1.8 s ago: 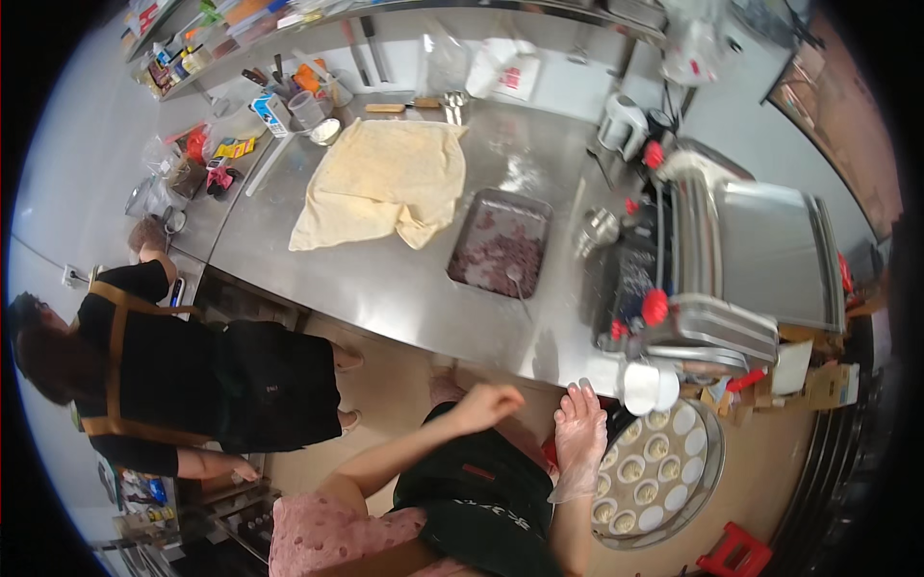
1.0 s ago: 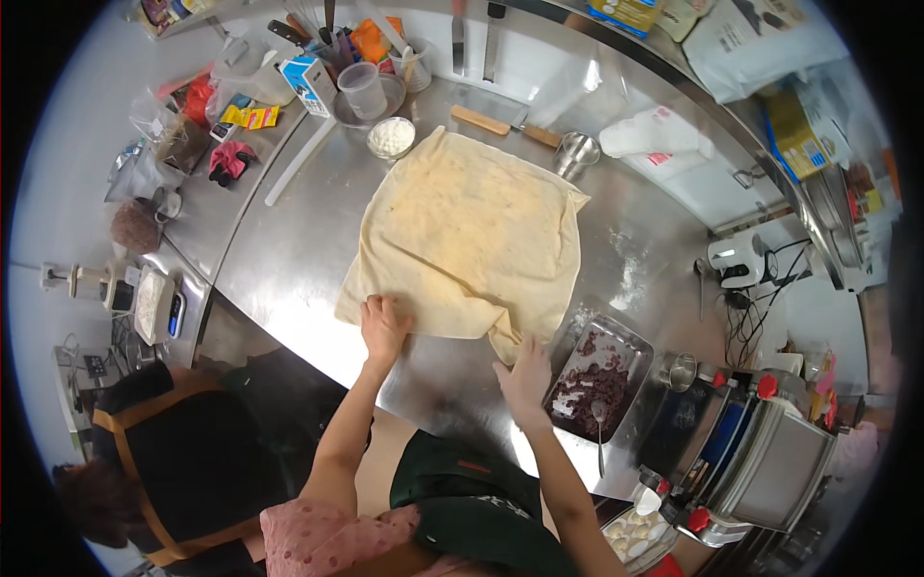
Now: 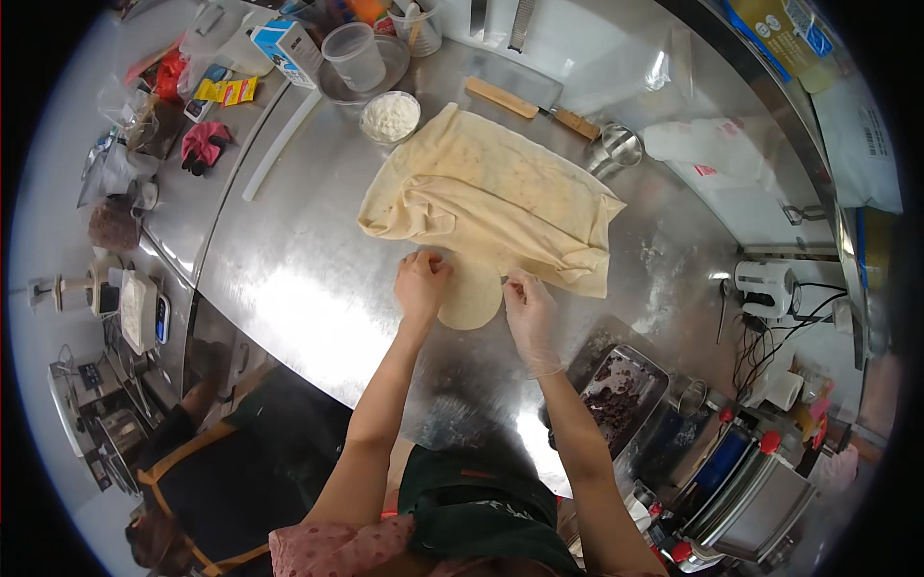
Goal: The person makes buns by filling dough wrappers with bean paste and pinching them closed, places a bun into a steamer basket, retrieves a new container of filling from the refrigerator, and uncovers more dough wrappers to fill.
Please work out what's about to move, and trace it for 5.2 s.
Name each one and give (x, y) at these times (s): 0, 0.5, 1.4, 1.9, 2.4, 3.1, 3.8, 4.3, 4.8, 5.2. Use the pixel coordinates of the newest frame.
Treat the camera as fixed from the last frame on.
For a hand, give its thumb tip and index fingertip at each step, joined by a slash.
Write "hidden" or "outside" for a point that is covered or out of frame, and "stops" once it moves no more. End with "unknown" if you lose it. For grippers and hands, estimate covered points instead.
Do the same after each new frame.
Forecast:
cream cloth: (494, 202) (494, 202) (537, 216) (515, 244) stops
round dough wrapper for a bun: (469, 296) (479, 306) (523, 355) (549, 417) (586, 492) (528, 459) (512, 401) (506, 404) (493, 401) (496, 403)
metal spoon: (604, 458) (604, 458) (604, 458) (604, 458) (604, 456) (605, 454) (610, 394) (586, 408) (561, 421) (565, 415)
left hand: (443, 267)/(435, 264) (467, 313)/(468, 307) (404, 265)/(407, 254) (551, 418)/(582, 397) (592, 470)/(617, 474) (523, 434)/(550, 436) (509, 376)/(537, 374) (495, 381)/(522, 371) (486, 378)/(512, 368) (487, 381)/(512, 370)
right hand: (509, 287)/(514, 275) (493, 288)/(487, 269) (523, 358)/(523, 349) (562, 429)/(556, 408) (596, 507)/(599, 486) (591, 488)/(598, 476) (600, 424)/(605, 412) (598, 388)/(604, 371) (570, 444)/(573, 423) (569, 441)/(573, 424)

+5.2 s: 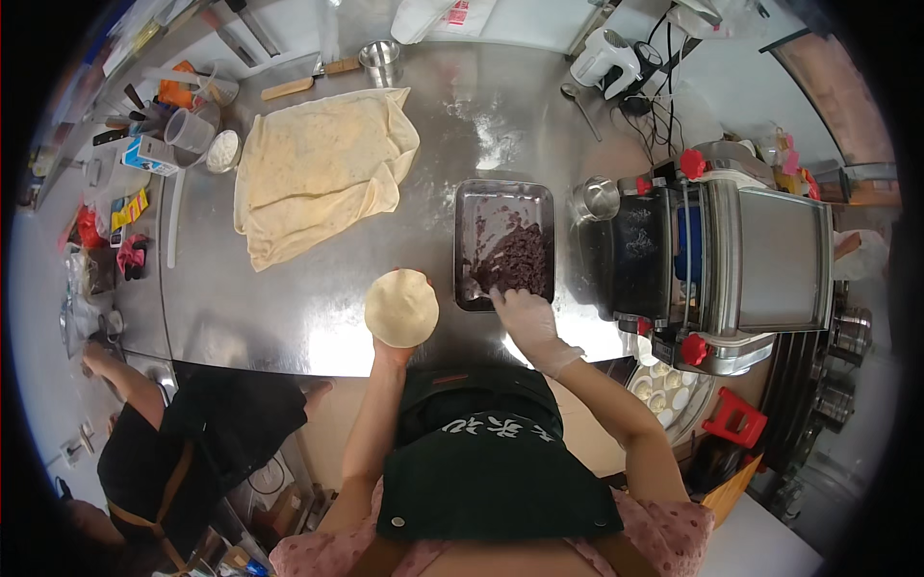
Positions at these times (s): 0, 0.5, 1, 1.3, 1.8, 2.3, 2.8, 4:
round dough wrapper for a bun: (401, 307) (413, 311) (427, 307) (428, 310) (428, 307) (409, 281) (467, 264) (432, 268)
metal spoon: (489, 290) (499, 301) (516, 297) (500, 301) (488, 302) (499, 285) (499, 270) (535, 299)
left hand: (380, 291)/(397, 270) (395, 290)/(414, 272) (410, 285)/(429, 272) (411, 287)/(432, 275) (411, 285)/(431, 272) (390, 262)/(415, 249) (454, 236)/(485, 229) (424, 238)/(423, 257)
right hand: (511, 313)/(504, 294) (525, 316)/(518, 299) (524, 323)/(523, 303) (518, 320)/(515, 300) (505, 309)/(494, 302) (523, 307)/(509, 287) (528, 324)/(515, 293) (552, 322)/(543, 298)

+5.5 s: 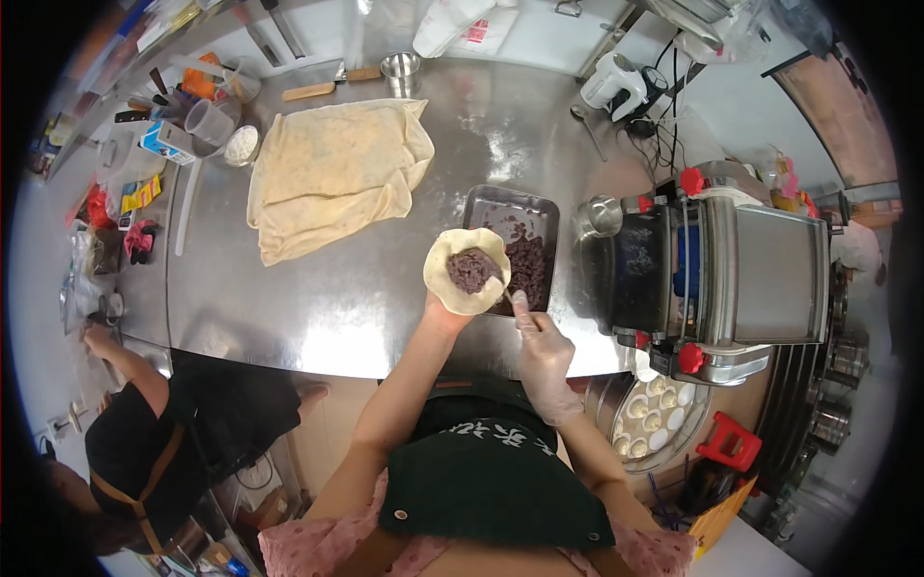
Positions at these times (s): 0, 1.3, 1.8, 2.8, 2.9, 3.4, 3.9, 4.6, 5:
round dough wrapper for a bun: (466, 271) (431, 267) (414, 275) (461, 272) (461, 274) (465, 278) (460, 274) (481, 284) (479, 297)
metal spoon: (504, 287) (524, 292) (514, 280) (490, 282) (494, 284) (499, 285) (526, 274) (549, 315) (549, 315)
left hand: (487, 260)/(492, 254) (425, 240)/(437, 237) (394, 251)/(410, 240) (490, 281)/(485, 271) (492, 282)/(487, 269) (477, 262)/(485, 251) (474, 253)/(478, 254) (456, 253)/(497, 239) (524, 299)/(496, 254)
right hand: (527, 326)/(515, 301) (541, 320)/(529, 297) (521, 314)/(520, 293) (521, 329)/(510, 300) (524, 330)/(511, 300) (527, 325)/(512, 298) (552, 326)/(545, 292) (508, 329)/(521, 318) (517, 323)/(527, 322)

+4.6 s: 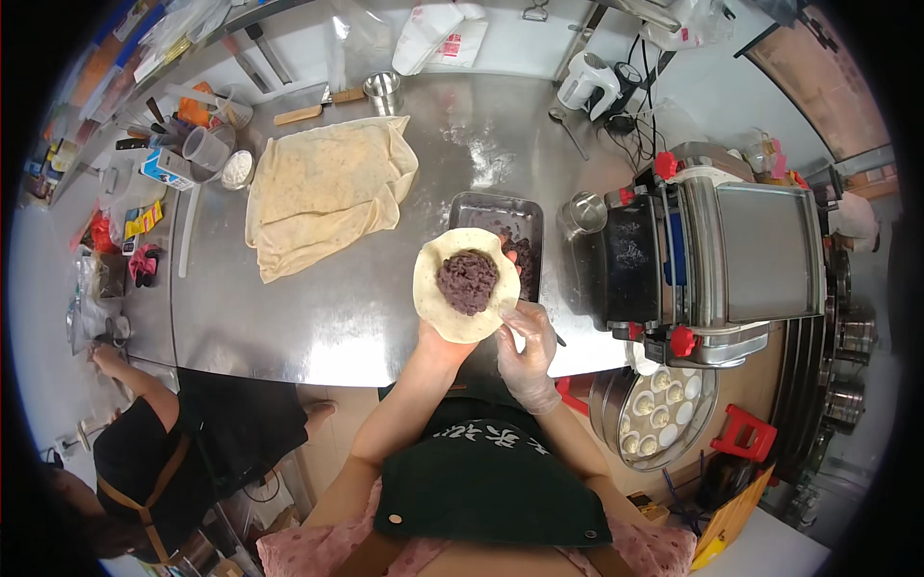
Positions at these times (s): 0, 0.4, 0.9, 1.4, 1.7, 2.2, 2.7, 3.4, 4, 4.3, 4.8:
round dough wrapper for a bun: (466, 284) (463, 295) (462, 300) (465, 310) (462, 320) (486, 298) (452, 314) (469, 333) (474, 318) stops
left hand: (440, 255)/(480, 239) (506, 294)/(476, 252) (439, 274)/(466, 254) (451, 291)/(478, 260) (456, 294)/(485, 272) (440, 263)/(503, 267) (441, 303)/(461, 287) (485, 341)/(484, 314) (492, 322)/(496, 295) (494, 327)/(498, 307) (490, 323)/(496, 305)
right hand: (497, 327)/(508, 314) (505, 320)/(512, 317) (505, 323)/(510, 305) (513, 327)/(518, 308) (502, 341)/(507, 314) (523, 310)/(528, 294) (486, 324)/(493, 303) (499, 353)/(505, 330) (501, 341)/(501, 313) (498, 337)/(502, 313) (502, 334)/(504, 306)

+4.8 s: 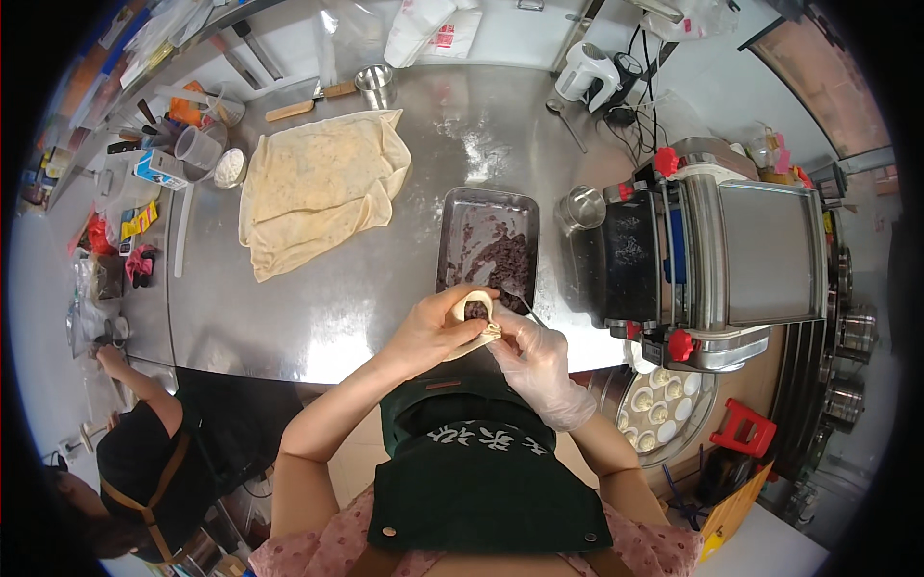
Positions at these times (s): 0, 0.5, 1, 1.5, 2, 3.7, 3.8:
round dough wrapper for a bun: (472, 320) (477, 323) (464, 316) (471, 318) (476, 322) (500, 316) (503, 310)
left hand: (482, 325)/(488, 306) (483, 331)/(495, 293) (481, 330)/(476, 288) (483, 326)/(483, 298) (483, 327)/(487, 302) (491, 315)/(503, 273) (489, 312)/(500, 269)

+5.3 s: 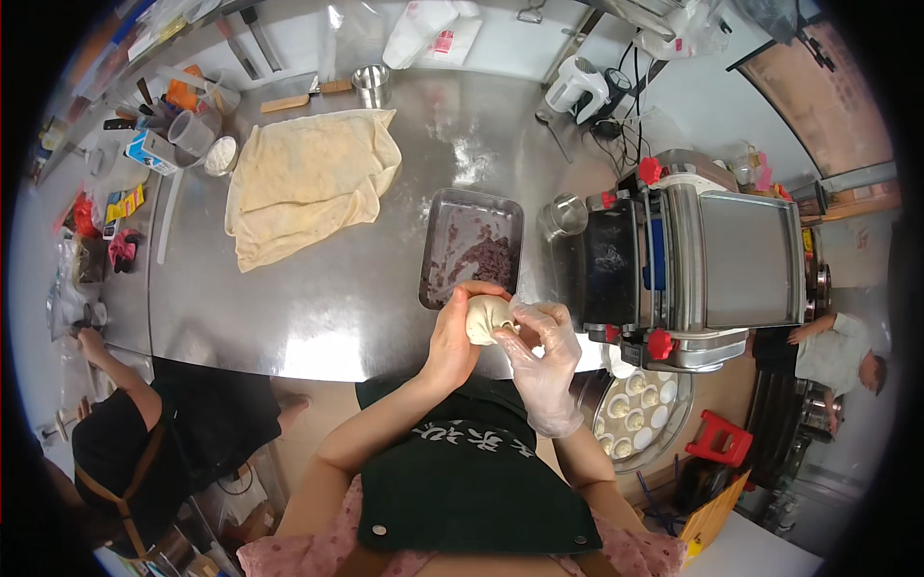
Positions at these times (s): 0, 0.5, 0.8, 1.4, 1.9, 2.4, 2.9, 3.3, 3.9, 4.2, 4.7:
round dough wrapper for a bun: (489, 319) (493, 330) (486, 363) (541, 338) (568, 367) (528, 386) (417, 363) (417, 350) stops
left hand: (447, 288)/(495, 290) (479, 271)/(511, 300) (530, 286)/(541, 331) (509, 295)/(561, 312) (569, 306)/(595, 350) (509, 341)/(553, 358) (381, 340)/(424, 329) (388, 362)/(402, 325) (395, 369)/(410, 328) (392, 366)/(410, 326) (384, 360)/(400, 321)
right hand: (503, 329)/(513, 316) (512, 355)/(514, 331) (516, 382)/(505, 371) (537, 363)/(557, 328) (579, 379)/(584, 357) (537, 402)/(543, 390) (403, 387)/(424, 339) (426, 368)/(441, 332) (436, 370)/(440, 330) stops

